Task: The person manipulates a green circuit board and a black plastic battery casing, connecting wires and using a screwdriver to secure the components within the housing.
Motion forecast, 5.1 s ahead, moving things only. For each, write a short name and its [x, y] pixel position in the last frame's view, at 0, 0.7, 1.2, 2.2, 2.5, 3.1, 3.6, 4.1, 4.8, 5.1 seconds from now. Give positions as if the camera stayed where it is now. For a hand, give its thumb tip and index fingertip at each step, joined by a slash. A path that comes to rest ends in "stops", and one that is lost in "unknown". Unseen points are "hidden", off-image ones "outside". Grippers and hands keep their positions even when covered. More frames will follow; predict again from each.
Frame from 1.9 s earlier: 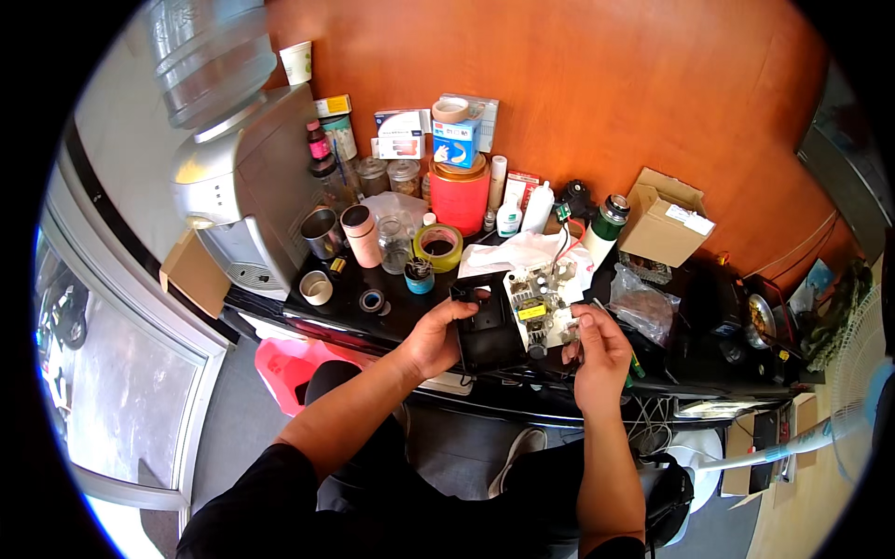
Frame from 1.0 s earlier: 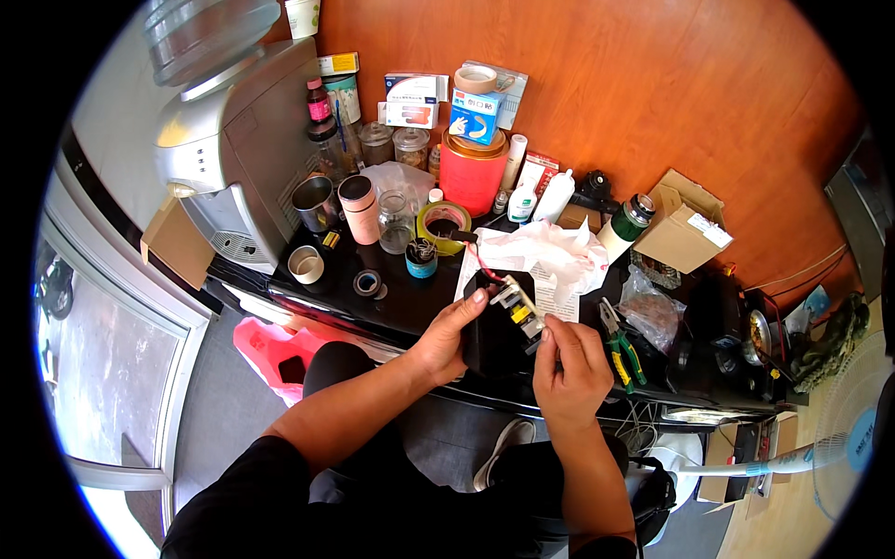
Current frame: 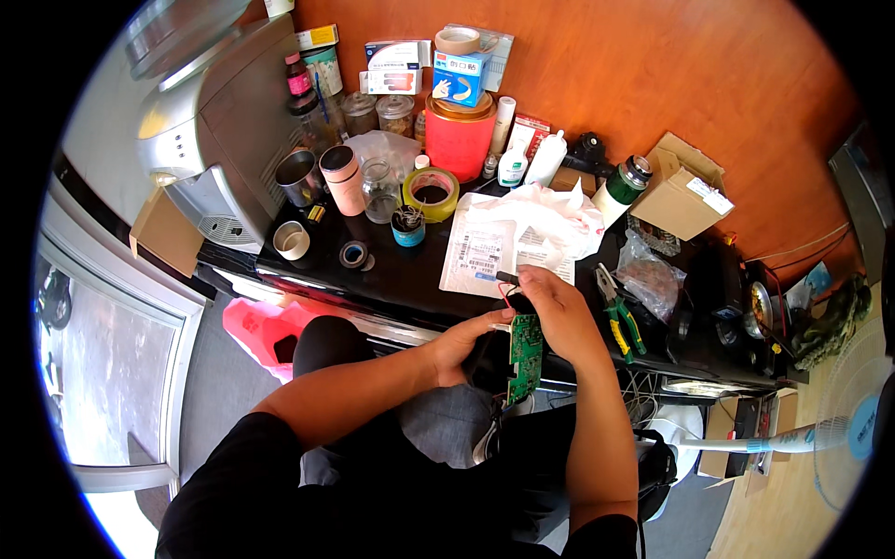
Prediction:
black plastic casing: [494, 352] [501, 327] [487, 282] [493, 285] [490, 295] [484, 298] [484, 297] [487, 296] [467, 267] [471, 276]
green circuit board with wired plug: [524, 358] [529, 346] [565, 341] [556, 331] [522, 361] hidden hidden hidden [540, 344] [538, 351]
left hand: [511, 307]/[528, 327] [515, 308]/[522, 298] [452, 239]/[496, 242] [445, 233]/[502, 245] [451, 238]/[502, 249] [438, 246]/[495, 249] [441, 250]/[495, 248] [458, 263]/[499, 251] [409, 211]/[491, 219] [411, 211]/[499, 225]
right hand: [527, 276]/[522, 273] [543, 272]/[556, 237] [646, 313]/[646, 276] [564, 292]/[579, 265] [527, 286]/[547, 264] [493, 294]/[502, 291] [501, 292]/[509, 285] [500, 291]/[516, 270] [572, 304]/[578, 274] [582, 309]/[585, 280]

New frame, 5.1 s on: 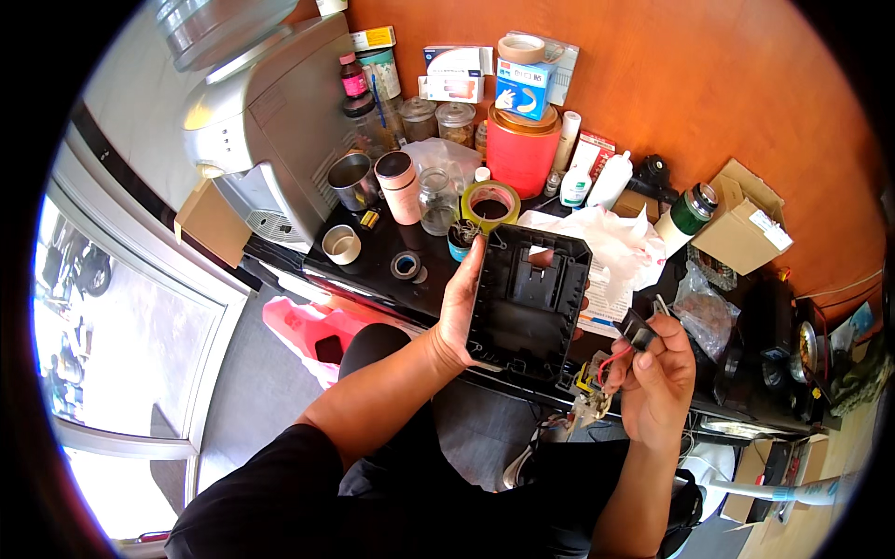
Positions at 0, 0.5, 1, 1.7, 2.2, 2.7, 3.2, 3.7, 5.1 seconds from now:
black plastic casing: [529, 305] [525, 310] [523, 319] [519, 319] [519, 315] [525, 312] [532, 305] [534, 307] [545, 320]
green circuit board with wired plug: [590, 393] [583, 381] [582, 384] [587, 377] [583, 377] [586, 380] [588, 382] [586, 374] [578, 377]
left hand: [469, 230]/[562, 252] [457, 239]/[551, 254] [454, 245]/[546, 260] [458, 238]/[552, 267] [459, 233]/[551, 259] [464, 231]/[563, 257] [467, 232]/[550, 255] [470, 237]/[547, 260] [510, 260]/[557, 272]
right hand: [642, 352]/[647, 320] [638, 357]/[643, 325] [637, 358]/[643, 324] [642, 358]/[646, 313] [639, 357]/[644, 315] [647, 360]/[650, 317] [648, 357]/[652, 317] [649, 352]/[644, 314] [628, 333]/[628, 317]

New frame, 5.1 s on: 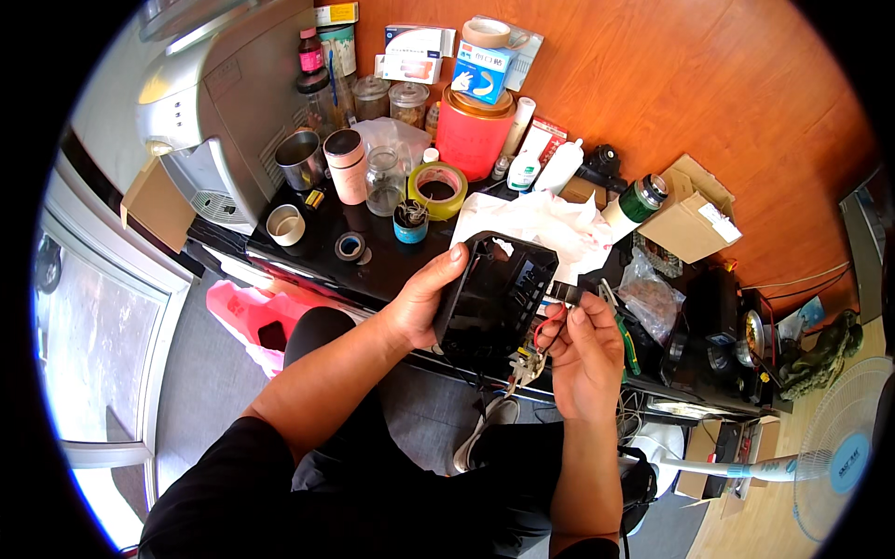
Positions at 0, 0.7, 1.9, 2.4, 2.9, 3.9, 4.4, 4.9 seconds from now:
black plastic casing: [494, 300] [498, 307] [489, 342] [484, 350] [483, 353] [498, 336] [489, 329] [471, 294]
green circuit board with wired plug: [529, 358] [520, 369] [528, 374] hidden hidden hidden [526, 330] [515, 325]
left hand: [459, 240]/[505, 254] [452, 247]/[504, 260] [505, 285]/[517, 312] [502, 312]/[512, 323] [487, 331]/[514, 320] [508, 309]/[519, 276] [501, 291]/[502, 264] [469, 244]/[472, 233]
right hand: [578, 314]/[578, 299] [541, 316]/[552, 305] [542, 331]/[537, 317] [532, 336]/[522, 321] [532, 337]/[522, 326] [539, 323]/[532, 303] [549, 312]/[561, 293] [475, 368]/[547, 289]

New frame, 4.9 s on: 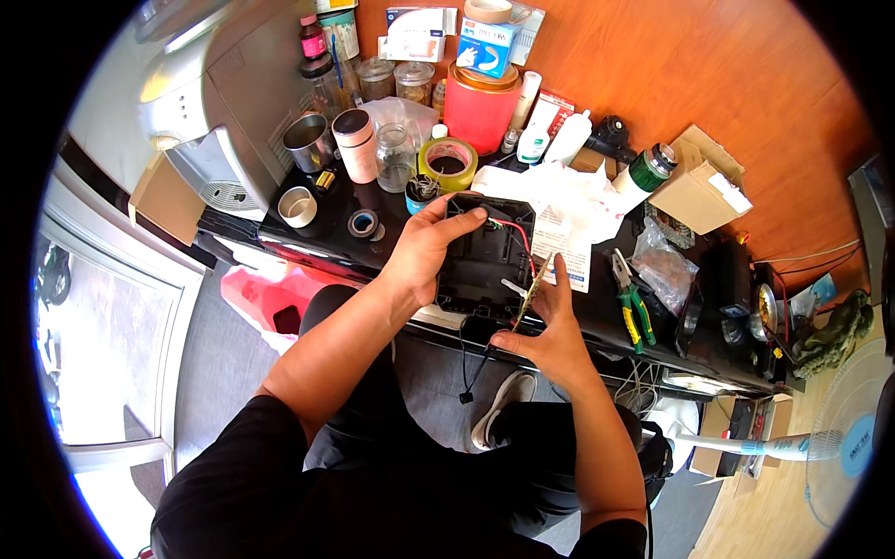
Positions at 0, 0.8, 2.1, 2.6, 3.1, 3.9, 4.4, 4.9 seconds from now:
black plastic casing: [487, 263] [492, 263] [520, 286] [525, 293] [524, 297] [514, 293] stops
green circuit board with wired plug: [531, 293] [542, 253] [507, 333] [507, 334] [509, 335] [490, 326] stops
left hand: [482, 213]/[485, 203] [490, 226]/[480, 210] [511, 269]/[510, 239] [519, 287]/[527, 246] [523, 281]/[533, 247] [509, 272]/[520, 242] stops
right hand: [493, 338]/[562, 258] [509, 279]/[546, 251] [534, 285]/[547, 268] [545, 283]/[558, 273] [542, 283]/[553, 274] [526, 279]/[552, 249] [536, 273]/[558, 246] [536, 277]/[555, 254]

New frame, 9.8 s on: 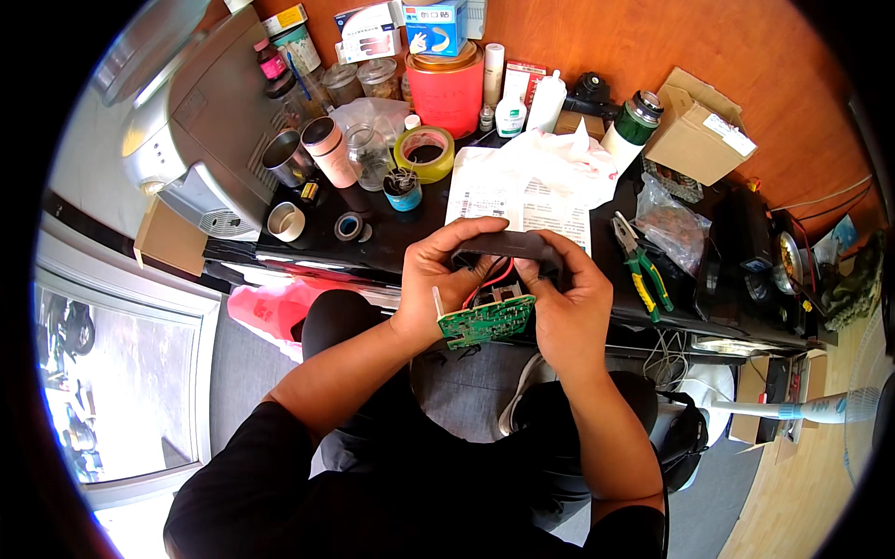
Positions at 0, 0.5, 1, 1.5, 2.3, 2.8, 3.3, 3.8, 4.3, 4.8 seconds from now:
green circuit board with wired plug: [487, 320] [483, 309] [471, 305] [474, 307] [483, 309] [482, 316] [488, 315] [486, 322] [471, 335] hidden
left hand: [499, 257]/[503, 225] [499, 250]/[505, 219] [494, 252]/[505, 213] [503, 252]/[508, 218] [497, 248]/[501, 217] [498, 256]/[506, 226] [503, 258]/[507, 229] [501, 255]/[506, 228] [482, 279]/[496, 236] [484, 316]/[482, 318]
right hand: [519, 256]/[533, 234] [520, 269]/[529, 228] [526, 262]/[544, 228] [526, 264]/[542, 229] [524, 249]/[535, 223] [527, 257]/[536, 228] [529, 257]/[538, 233] [527, 261]/[535, 233] [537, 261]/[543, 225] [551, 294]/[570, 283]

